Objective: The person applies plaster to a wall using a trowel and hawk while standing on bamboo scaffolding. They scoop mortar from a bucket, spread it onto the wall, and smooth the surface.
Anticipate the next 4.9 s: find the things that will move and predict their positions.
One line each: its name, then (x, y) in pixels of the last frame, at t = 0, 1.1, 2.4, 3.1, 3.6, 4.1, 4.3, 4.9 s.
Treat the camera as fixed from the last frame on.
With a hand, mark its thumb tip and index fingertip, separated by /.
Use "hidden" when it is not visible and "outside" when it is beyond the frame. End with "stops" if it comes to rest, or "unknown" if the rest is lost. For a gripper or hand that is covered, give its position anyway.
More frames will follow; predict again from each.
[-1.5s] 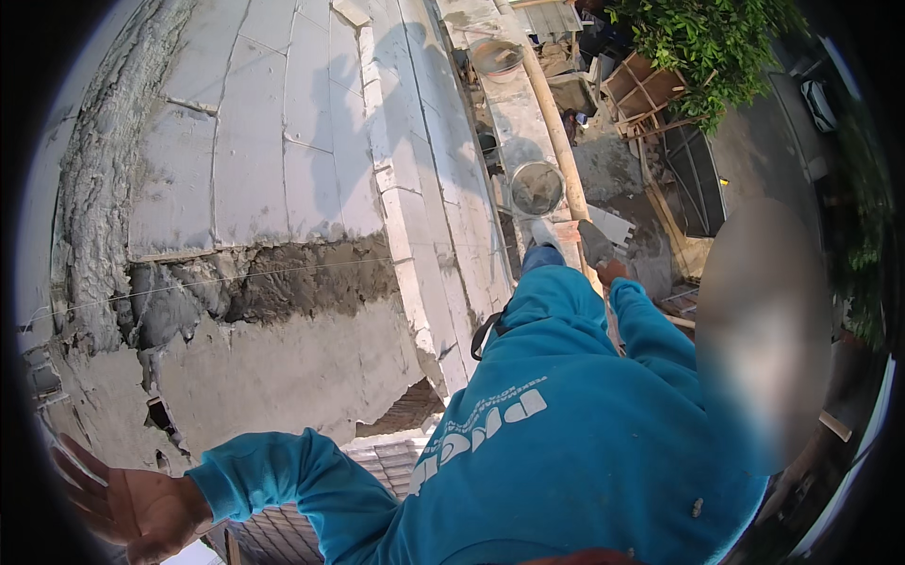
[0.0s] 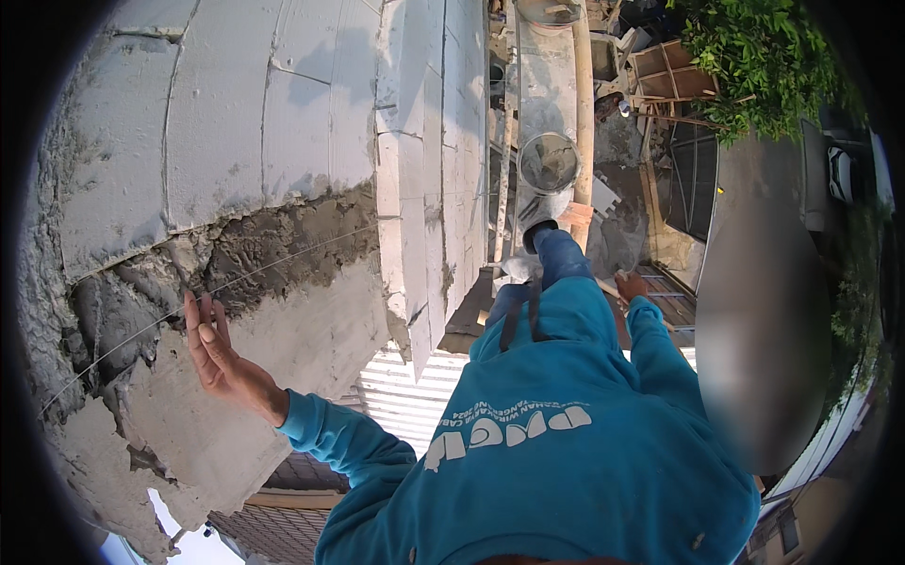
metal trowel with wooden handle: (608, 288) (572, 184) (581, 205) (606, 174) (617, 111) (599, 55) (594, 44) (548, 25)
gray mortar bucket: (549, 162) (549, 162) (549, 162) (548, 167) (564, 105) (550, 57) (552, 55) (547, 51)
left hand: (199, 331)/(190, 301) (237, 172)/(214, 175) (212, 189)/(168, 175) (229, 189)/(183, 171) (240, 159)/(201, 136) (232, 186)/(192, 160) (235, 189)/(192, 171) (250, 175)/(199, 151)
right hand: (614, 274)/(622, 280) (573, 211)/(583, 208) (543, 205)/(555, 220) (563, 164)/(566, 169) (571, 100)/(576, 101) (567, 52)/(567, 56) (567, 48)/(565, 52) (554, 61)/(563, 60)

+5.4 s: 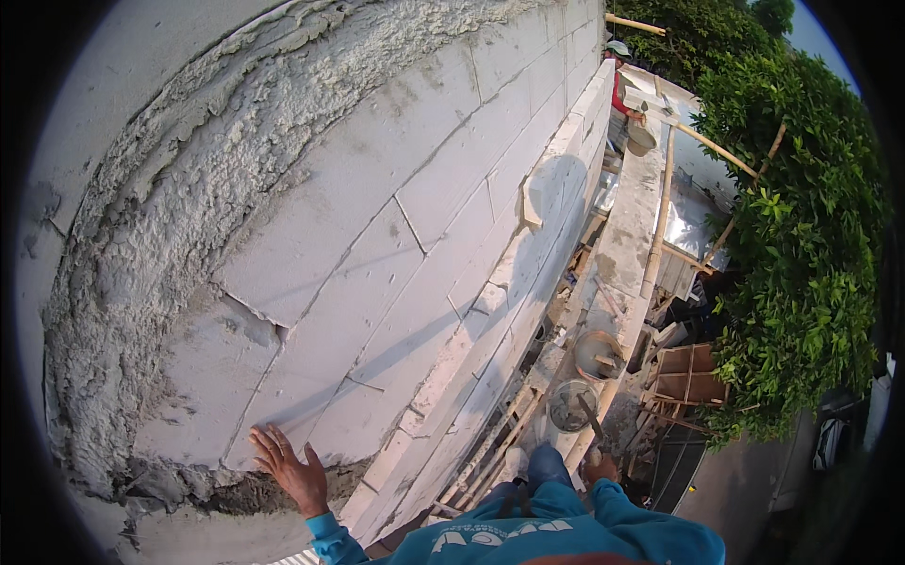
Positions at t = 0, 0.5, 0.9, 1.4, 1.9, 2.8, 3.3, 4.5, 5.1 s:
metal trowel with wooden handle: (590, 417) (592, 402) (608, 391) (600, 396) (633, 291) (600, 396) (599, 430) (578, 427) (576, 414)
left hand: (303, 449)/(270, 423) (302, 436)/(262, 418) (343, 419)/(303, 408) (487, 467)/(471, 453) (466, 524)/(461, 521) (477, 511)/(474, 507) (441, 448)/(432, 442) unknown
right hand: (588, 464)/(601, 459) (597, 441)/(611, 432) (611, 422)/(625, 419) (605, 431)/(619, 423) (614, 336)/(615, 341) (599, 438)/(619, 428) (605, 463)/(619, 455) (577, 441)/(587, 446) (568, 432)/(576, 439)

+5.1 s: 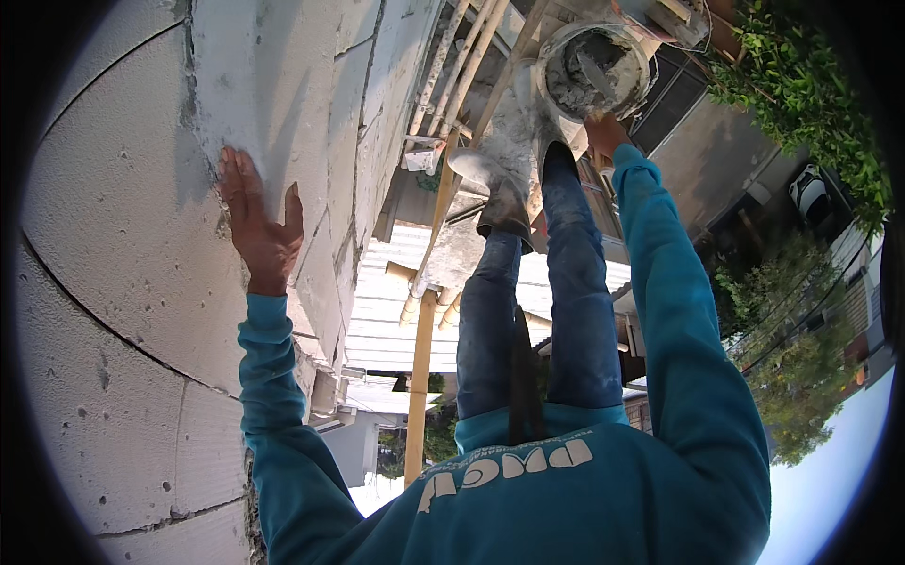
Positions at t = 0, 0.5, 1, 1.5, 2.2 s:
metal trowel with wooden handle: (597, 81) (626, 83) (605, 74) (578, 61) (601, 117)
right hand: (584, 117)/(596, 125) (623, 93)/(619, 108) (584, 125)/(599, 127) (588, 93)/(597, 85) (618, 172)/(632, 159)

